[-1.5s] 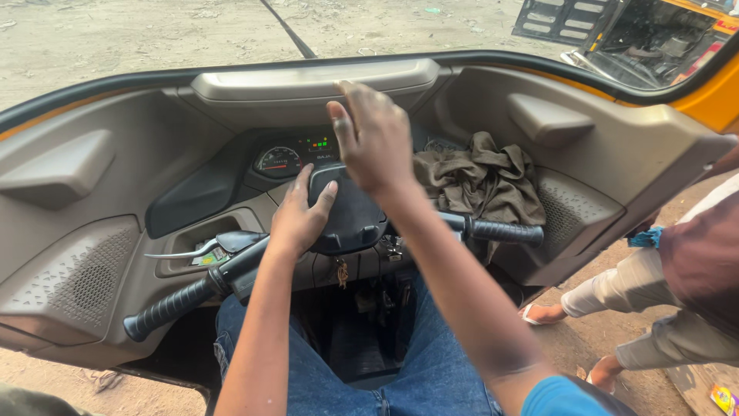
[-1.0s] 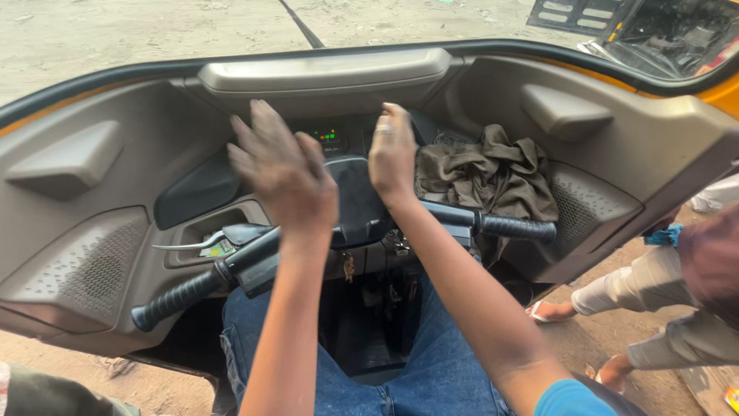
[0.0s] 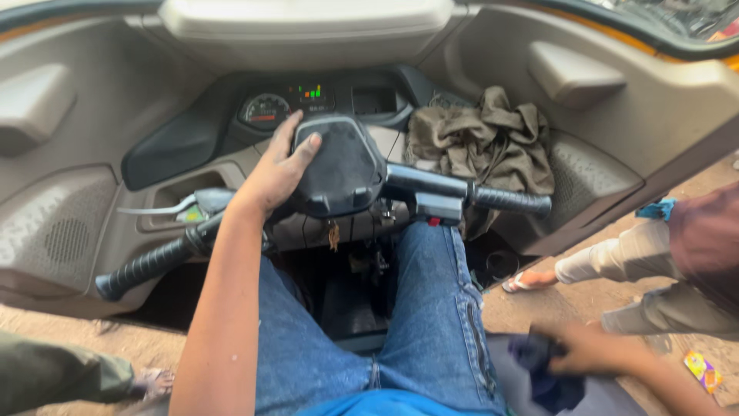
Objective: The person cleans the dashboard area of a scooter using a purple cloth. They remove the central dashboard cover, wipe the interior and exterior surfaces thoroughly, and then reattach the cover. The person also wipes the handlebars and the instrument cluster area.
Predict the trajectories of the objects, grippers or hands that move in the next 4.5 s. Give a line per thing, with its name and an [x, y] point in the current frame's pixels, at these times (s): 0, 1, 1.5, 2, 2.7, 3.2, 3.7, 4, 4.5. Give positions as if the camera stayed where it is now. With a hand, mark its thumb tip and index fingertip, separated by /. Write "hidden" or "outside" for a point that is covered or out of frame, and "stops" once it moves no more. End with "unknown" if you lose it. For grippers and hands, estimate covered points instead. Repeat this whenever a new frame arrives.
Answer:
purple cloth: [545, 367] [358, 236] [353, 244] [341, 272] [325, 285] [341, 133] [363, 149] [350, 167] [342, 163]
left hand: [318, 135]/[300, 113] [317, 144]/[309, 122] [318, 140]/[307, 119] [322, 269]/[327, 261] [297, 262]/[316, 260] [353, 159]/[364, 144] [370, 164]/[362, 147] [360, 162]/[355, 149] [357, 156]/[349, 146]
right hand: [551, 370]/[527, 337] [380, 229]/[367, 217] [361, 235]/[357, 228] [369, 281]/[346, 266] [393, 213]/[390, 199] [392, 219]/[387, 203] [389, 217]/[385, 204] [392, 215]/[386, 202] [391, 213]/[391, 203]

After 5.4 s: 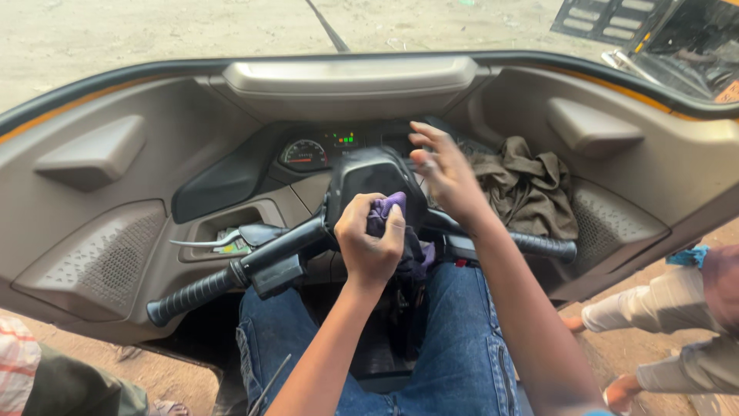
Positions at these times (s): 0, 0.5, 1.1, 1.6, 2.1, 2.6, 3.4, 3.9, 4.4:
purple cloth: [393, 231] [380, 225] [387, 230] [395, 223] [418, 142] [384, 190] [340, 166] [374, 149] [386, 153]
left hand: [393, 208]/[385, 203] [372, 201]/[371, 201] [388, 202]/[387, 206] [395, 209]/[390, 193] [398, 231]/[337, 164] [385, 230]/[337, 176] [387, 228]/[335, 187] stops
right hand: [423, 155]/[416, 128] [380, 179]/[382, 156] [384, 178]/[390, 158] [443, 189]/[411, 172] [411, 142]/[424, 124] [402, 211]/[376, 190] [349, 175]/[334, 164] [370, 152]/[366, 151] [391, 154]/[389, 149]

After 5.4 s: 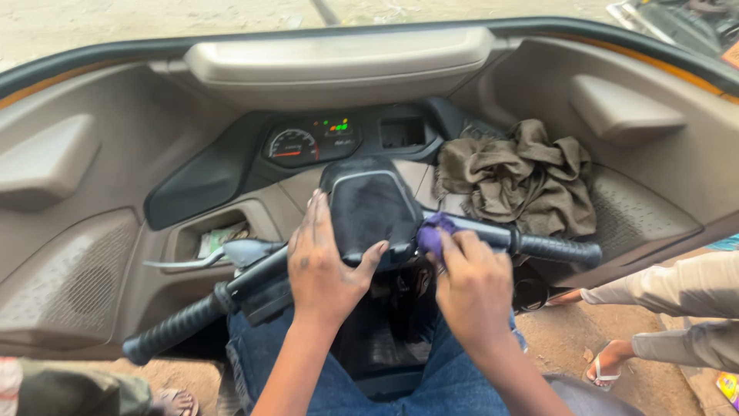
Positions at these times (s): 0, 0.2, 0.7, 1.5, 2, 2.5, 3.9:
purple cloth: [436, 235] [426, 207] [421, 188] [315, 185] [298, 207] [341, 144] [372, 165]
left hand: [385, 241]/[321, 191] [385, 242]/[321, 191] [383, 243]/[320, 193] [387, 239]/[318, 200] [383, 234]/[321, 207] [379, 231]/[318, 207] [378, 241]/[324, 206]
right hand: [431, 251]/[438, 233] [427, 213]/[427, 203] [419, 200]/[416, 184] [325, 190]/[308, 184] [311, 197]/[297, 193] [344, 146]/[339, 145] [356, 196]/[345, 178]

